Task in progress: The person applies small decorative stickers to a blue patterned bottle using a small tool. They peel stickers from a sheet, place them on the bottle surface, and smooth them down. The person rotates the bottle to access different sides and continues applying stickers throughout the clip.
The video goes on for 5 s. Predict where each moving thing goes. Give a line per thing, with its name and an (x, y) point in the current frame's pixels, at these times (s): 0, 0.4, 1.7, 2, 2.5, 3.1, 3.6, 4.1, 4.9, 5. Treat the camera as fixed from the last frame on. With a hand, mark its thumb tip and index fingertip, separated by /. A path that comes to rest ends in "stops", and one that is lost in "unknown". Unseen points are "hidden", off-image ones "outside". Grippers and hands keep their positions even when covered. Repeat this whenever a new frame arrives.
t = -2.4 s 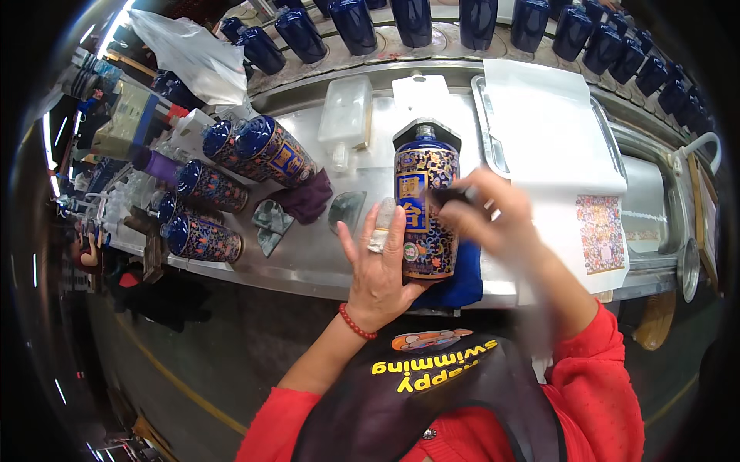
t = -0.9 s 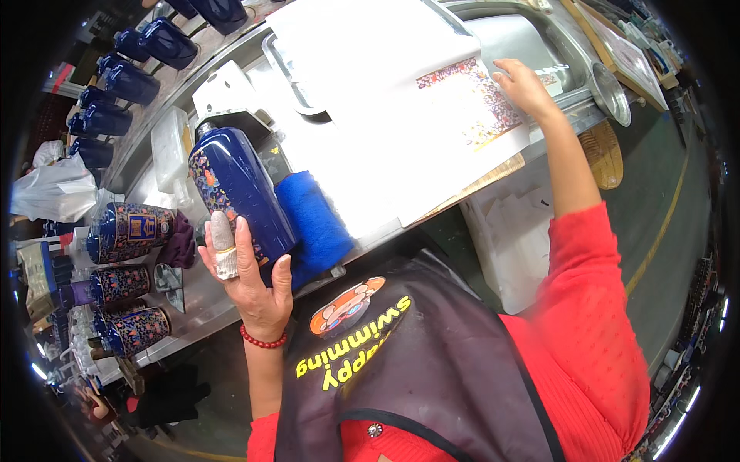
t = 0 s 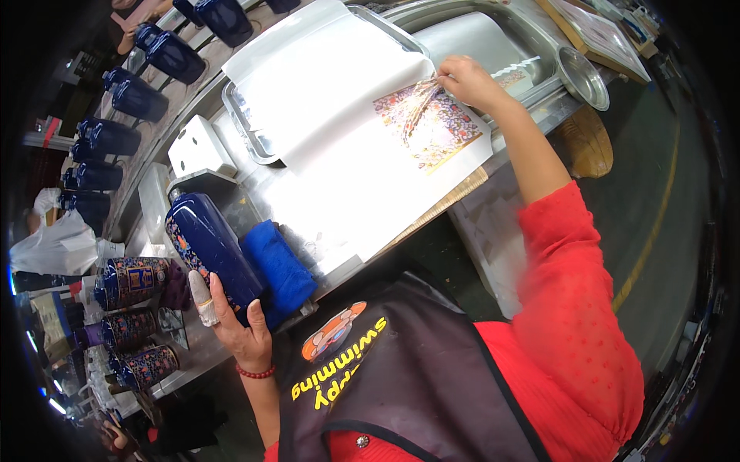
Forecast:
blue patterned bottle: (213, 254) (213, 255) (218, 252) (223, 246) (224, 241) (199, 256) stops
floral decal sheet: (427, 125) (427, 124) (491, 89) (483, 63) (335, 53) (201, 294) (205, 310) (223, 259) (213, 254) (197, 241)
left hand: (253, 298)/(211, 274) (254, 298)/(211, 274) (269, 299)/(208, 276) (278, 298)/(211, 268) (275, 291)/(206, 265) (192, 264)/(184, 235) (180, 303)/(179, 290) (182, 232)/(186, 237) (177, 235)/(174, 225) (204, 269)/(181, 238)
right hand: (437, 78)/(440, 79) (443, 75)/(442, 74) (479, 71)/(484, 66) (486, 36)/(485, 33) outside (215, 189)/(198, 197) (244, 249)/(240, 227) (214, 193)/(226, 179) (229, 174)/(200, 164) (239, 207)/(195, 193)

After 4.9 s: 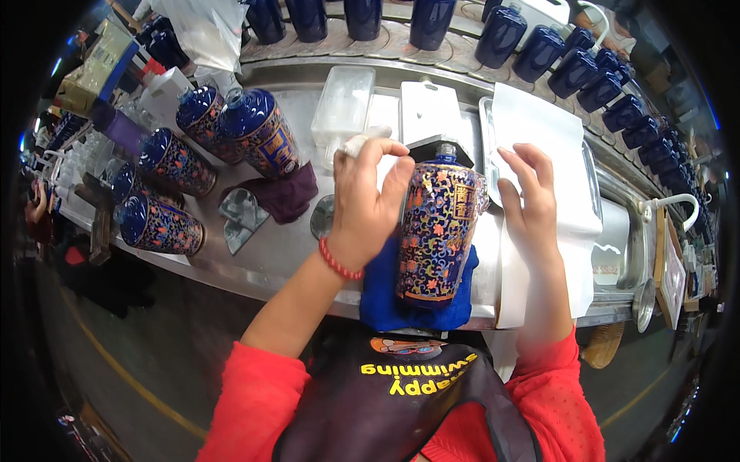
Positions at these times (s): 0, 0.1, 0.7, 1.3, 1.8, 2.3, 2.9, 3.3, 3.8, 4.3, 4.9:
floral decal sheet: (439, 233) (460, 217) (439, 233) (438, 231) (441, 231) (444, 232) (443, 232) (444, 232) (441, 234) (434, 238) (436, 237)
left hand: (418, 178)/(408, 161) (439, 243)/(427, 188) (446, 307)/(441, 236) (457, 246)/(437, 174) (462, 255)/(444, 177) (465, 261)/(448, 181) (466, 261)/(431, 173) (466, 265)/(426, 171) (436, 302)/(406, 223) (434, 307)/(399, 225) (431, 298)/(404, 224)
right hand: (493, 188)/(493, 159) (481, 220)/(482, 178) (458, 265)/(472, 207) (456, 240)/(470, 187) (460, 245)/(481, 185) (458, 255)/(481, 188) (458, 255)/(480, 187) (460, 251)/(483, 185) (467, 265)/(490, 194) (444, 285)/(470, 209) (450, 284)/(475, 210)

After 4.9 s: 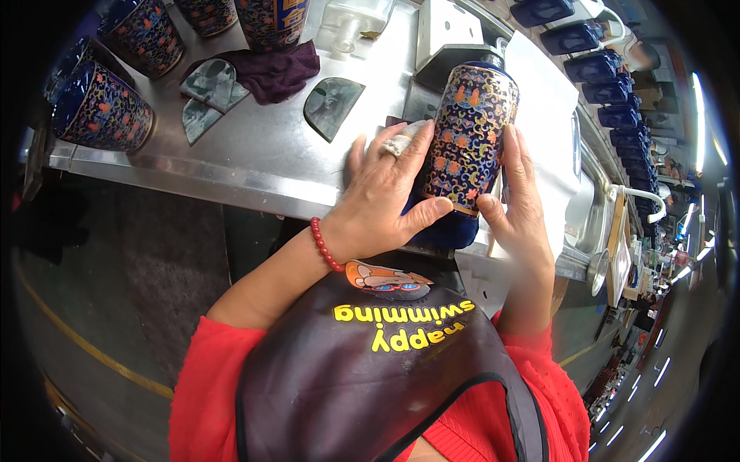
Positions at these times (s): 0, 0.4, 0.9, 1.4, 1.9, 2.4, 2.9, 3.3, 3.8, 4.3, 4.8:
black squeegee card: hidden hidden hidden hidden hidden hidden (475, 126) (497, 153) (520, 186) (482, 77) (507, 103)
floral decal sheet: (471, 142) (471, 140) (470, 140) (471, 140) (470, 138) (472, 137) (467, 157) (467, 151) (468, 142) (467, 148) (469, 138)
left hand: (447, 210)/(424, 124) (451, 214)/(425, 122) (450, 215)/(424, 124) (452, 215)/(426, 127) (451, 242)/(428, 146) (453, 271)/(470, 209) (435, 238)/(450, 209) (435, 222)/(432, 154) (449, 212)/(435, 128) (445, 205)/(424, 127) (430, 219)/(416, 137)

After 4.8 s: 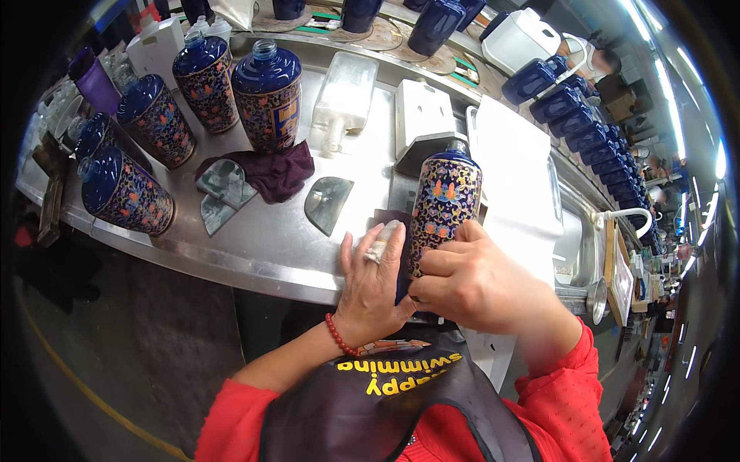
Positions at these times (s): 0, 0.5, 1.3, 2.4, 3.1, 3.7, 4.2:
black squeegee card: (472, 184) (493, 200) (501, 208) hidden (504, 196) stops
left hand: (421, 291)/(400, 225) (444, 318)/(443, 249) (461, 233)/(450, 170) (422, 193)/(451, 167) (413, 182)/(448, 168) (418, 188)/(442, 172) (423, 210)/(441, 181)
right hand: (426, 275)/(427, 263) (485, 189)/(489, 181) (493, 199)/(496, 195) (507, 195)/(487, 160) (509, 192)/(504, 155) (508, 191)/(502, 159) (507, 193)/(501, 162)

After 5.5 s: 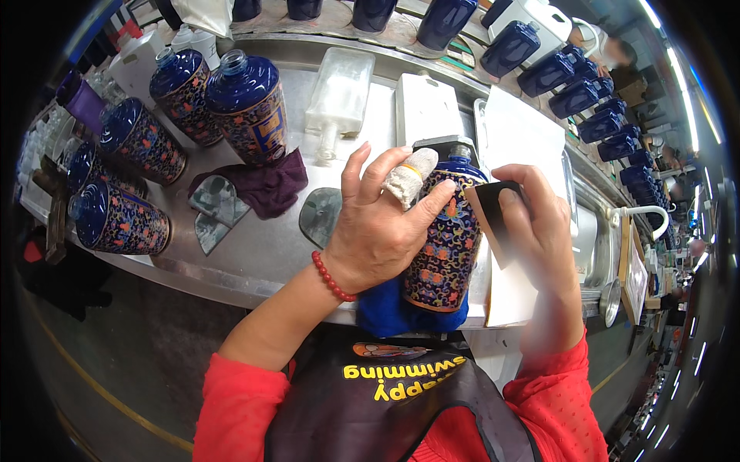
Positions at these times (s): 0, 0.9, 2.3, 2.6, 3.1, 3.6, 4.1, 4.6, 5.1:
black squeegee card: (495, 216) (502, 222) (467, 202) (467, 201) (465, 201) (490, 204) (506, 220) (510, 231) (514, 236)
left hand: (420, 215)/(446, 184) (415, 209)/(446, 191) (417, 233)/(435, 198) (417, 233)/(435, 198) (412, 231)/(439, 197) (416, 228)/(454, 191) (411, 221)/(445, 179) (411, 225)/(443, 188) (412, 234)/(442, 186)
right hand: (511, 192)/(497, 174) (515, 203)/(504, 180) (480, 220)/(467, 199) (479, 222)/(467, 201) (477, 222)/(465, 202) (504, 228)/(496, 200) (517, 239)/(516, 219) (516, 249)/(522, 231) (518, 255)/(525, 236)

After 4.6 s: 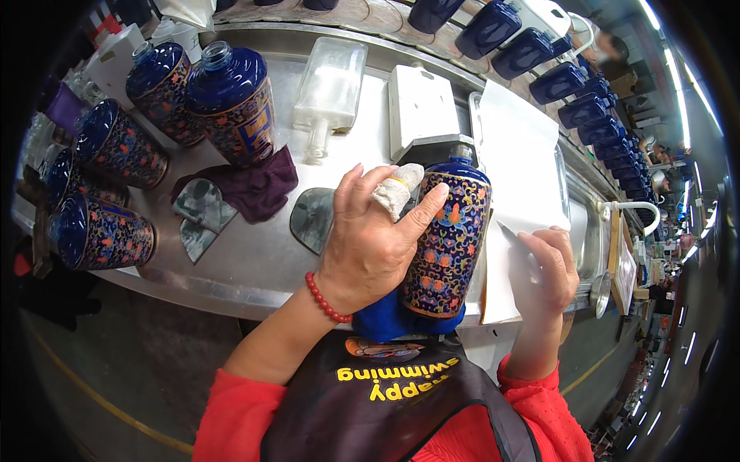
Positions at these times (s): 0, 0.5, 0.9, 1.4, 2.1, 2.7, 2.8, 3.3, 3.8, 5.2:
black squeegee card: (510, 233) (513, 238) (505, 230) (471, 218) (483, 205) (523, 180) (521, 178) (513, 167) (507, 161) hidden
left hand: (409, 227)/(443, 190) (409, 236)/(442, 188) (407, 237)/(449, 203) (405, 244)/(445, 205) (406, 242)/(442, 205) (446, 190)/(467, 165) (447, 189)/(467, 166) (443, 186)/(457, 167) (442, 186)/(454, 168) (456, 181)/(457, 167)
right hand: (515, 251)/(523, 235) (516, 257)/(525, 240) (512, 254)/(517, 232) (483, 239)/(479, 218) (496, 216)/(493, 196) (517, 171)/(517, 152) (515, 173)/(515, 155) (508, 159)/(497, 146) (498, 151)/(485, 141) (482, 189)/(466, 169)

